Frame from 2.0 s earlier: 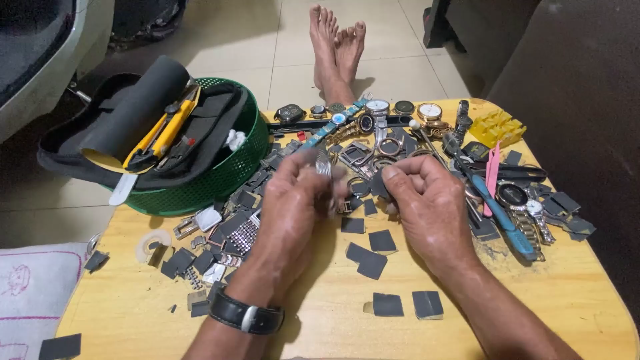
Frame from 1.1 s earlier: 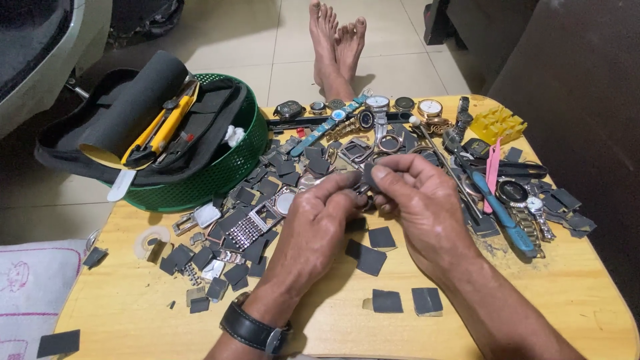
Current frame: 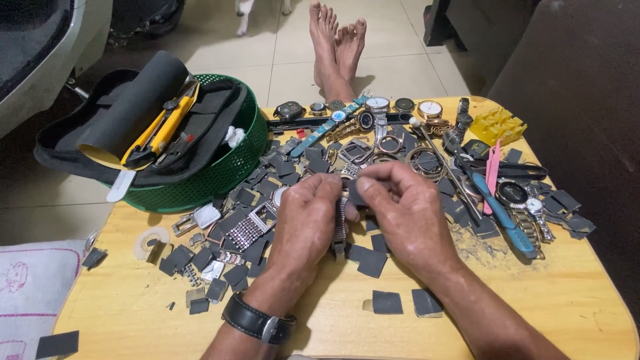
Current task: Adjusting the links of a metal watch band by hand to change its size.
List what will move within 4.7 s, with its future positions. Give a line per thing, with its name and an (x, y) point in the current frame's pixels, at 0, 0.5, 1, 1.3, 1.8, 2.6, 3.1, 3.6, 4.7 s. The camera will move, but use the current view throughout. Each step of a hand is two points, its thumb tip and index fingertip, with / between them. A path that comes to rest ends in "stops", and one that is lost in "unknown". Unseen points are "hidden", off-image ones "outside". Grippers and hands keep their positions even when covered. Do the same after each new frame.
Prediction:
small gold watch with silver link band: (343, 192) (350, 199) (349, 197) (352, 200) (350, 198) (350, 188) (356, 188) (354, 187) (357, 191)
small dark sandpaper square: (357, 193) (353, 192) (358, 189) (361, 181) (359, 183) (359, 186) (362, 175) (362, 187) (362, 181)
left hand: (331, 185)/(353, 194) (335, 185)/(354, 188) (334, 183)/(353, 183) (336, 183)/(353, 184) (336, 181)/(350, 180) (337, 188)/(344, 172) (343, 194)/(346, 176) (340, 190)/(345, 173) (353, 199)/(337, 161)
right hand: (359, 186)/(355, 177) (353, 188)/(353, 183) (369, 181)/(365, 176) (372, 174)/(373, 170) (369, 175)/(369, 171) (366, 174)/(368, 167) (373, 175)/(374, 164) (365, 177)/(371, 159) (369, 169)/(376, 156)

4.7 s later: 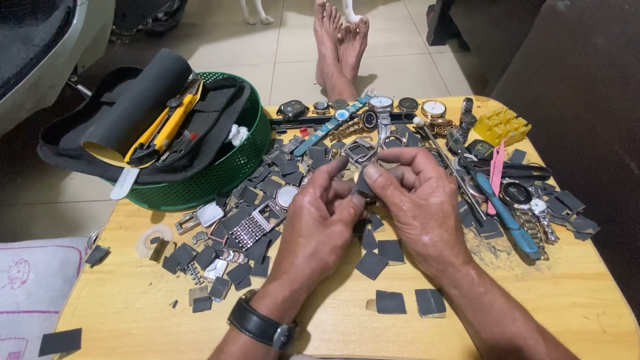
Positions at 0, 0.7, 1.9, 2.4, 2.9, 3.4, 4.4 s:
small dark sandpaper square: (365, 182) (367, 187) (363, 192) (359, 193) (374, 181) (381, 181) (371, 188)
left hand: (357, 199)/(340, 161) (358, 203)/(343, 161) (357, 201)/(344, 164) (354, 202)/(339, 162) (357, 204)/(345, 162) (368, 198)/(370, 191) (351, 195)/(367, 192)
right hand: (373, 170)/(379, 156) (372, 177)/(372, 174) (368, 178)/(366, 177) (366, 181)/(363, 180) (384, 167)/(385, 169) (391, 166)/(390, 164) (383, 170)/(377, 165)

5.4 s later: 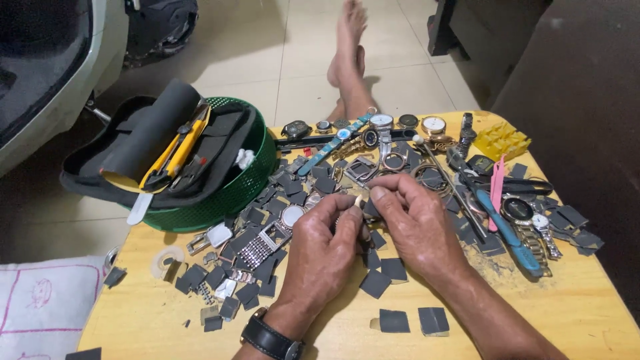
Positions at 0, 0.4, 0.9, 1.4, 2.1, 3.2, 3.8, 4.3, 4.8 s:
small gold watch with silver link band: (360, 204) (355, 204) (369, 215) (372, 212) (368, 201) (359, 197) (366, 200) (361, 194) (363, 200)
small dark sandpaper square: (371, 207) (366, 209) (381, 216) (383, 202) (381, 212) (369, 207) (371, 193) (368, 210) (371, 195)
left hand: (356, 214)/(365, 206) (351, 211)/(362, 207) (365, 219)/(378, 223) (369, 219)/(379, 214) (363, 212)/(371, 195) (353, 208)/(357, 184) (356, 208)/(362, 186) (355, 206)/(361, 184) (350, 205)/(357, 186)
right hand: (377, 196)/(369, 189) (372, 196)/(365, 190) (387, 205)/(384, 194) (387, 194)/(384, 184) (383, 203)/(382, 178) (371, 196)/(375, 182) (378, 186)/(385, 175) (369, 202)/(378, 172) (376, 191)/(382, 178)

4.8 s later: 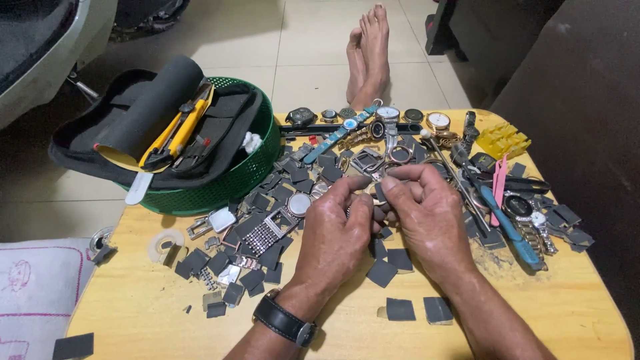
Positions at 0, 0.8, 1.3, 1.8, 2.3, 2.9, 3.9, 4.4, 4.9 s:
small dark sandpaper square: (382, 190) (380, 183) (382, 189) (378, 185) (380, 188) (376, 184) (385, 183) (388, 179) (389, 179)
left hand: (362, 198)/(369, 180) (367, 203)/(372, 184) (374, 207)/(373, 193) (380, 208)/(381, 198) (379, 207)/(380, 196) (377, 206)/(378, 195) (372, 206)/(367, 184) (377, 212)/(384, 196) (373, 212)/(382, 196)
right hand: (387, 185)/(393, 173) (385, 175)/(392, 170) (387, 182)/(388, 175) (383, 177)/(392, 178) (382, 177)/(384, 176) (382, 170)/(393, 168) (392, 178)/(393, 178) (393, 177)/(397, 184) (396, 178)/(398, 186)

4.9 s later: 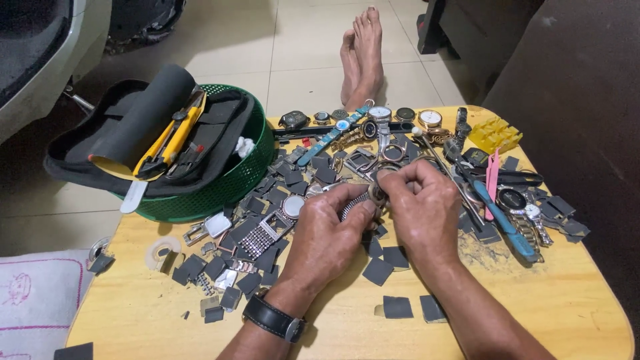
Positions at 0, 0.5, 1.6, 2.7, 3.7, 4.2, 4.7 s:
small gold watch with silver link band: (370, 195) (369, 189) (369, 192) (364, 191) (363, 187) (361, 183) (360, 181)
small dark sandpaper square: (381, 177) (379, 182) (381, 184) (373, 189) (382, 178) (399, 213) (399, 213)
left hand: (365, 209)/(374, 194) (363, 199)/(371, 188) (358, 197)/(372, 191) (354, 196)/(369, 192) (347, 194)/(356, 180) (342, 191)/(352, 175) (350, 192)/(356, 175)
right hand: (388, 176)/(390, 183) (389, 178)/(391, 167) (392, 178)/(385, 172) (380, 181)/(374, 176) (386, 174)/(391, 161) (402, 187)/(418, 185) (443, 215)/(464, 206)

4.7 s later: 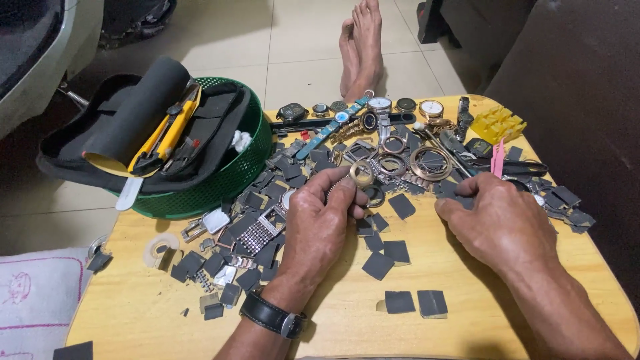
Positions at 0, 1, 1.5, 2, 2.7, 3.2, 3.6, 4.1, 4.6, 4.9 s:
small gold watch with silver link band: (360, 175) (361, 174) (361, 174) (363, 175) (365, 175) (365, 177) (365, 177) (363, 181) (370, 182) (368, 186)
large rose-gold watch bezel ring: (430, 163) (430, 163) (426, 166) (464, 211) (468, 215) stops
teal-handled tool: (511, 216) (511, 216) (539, 205) (536, 204) (529, 202) stops
left hand: (350, 186)/(356, 168) (354, 184)/(359, 169) (356, 185)/(361, 170) (357, 185)/(360, 170) (357, 186)/(361, 169) (359, 185)/(367, 174) (358, 185)/(367, 176) (354, 188)/(368, 183) (364, 191)/(372, 190) (363, 193)/(372, 193)
right hand: (446, 208)/(467, 199) (443, 169)/(462, 152) (432, 169)/(453, 161) (475, 185)/(473, 166) (460, 150)/(466, 142) (433, 166)/(446, 160) (437, 150)/(447, 125) (371, 176)/(382, 157) (380, 174)/(373, 169) (376, 178)/(371, 165)

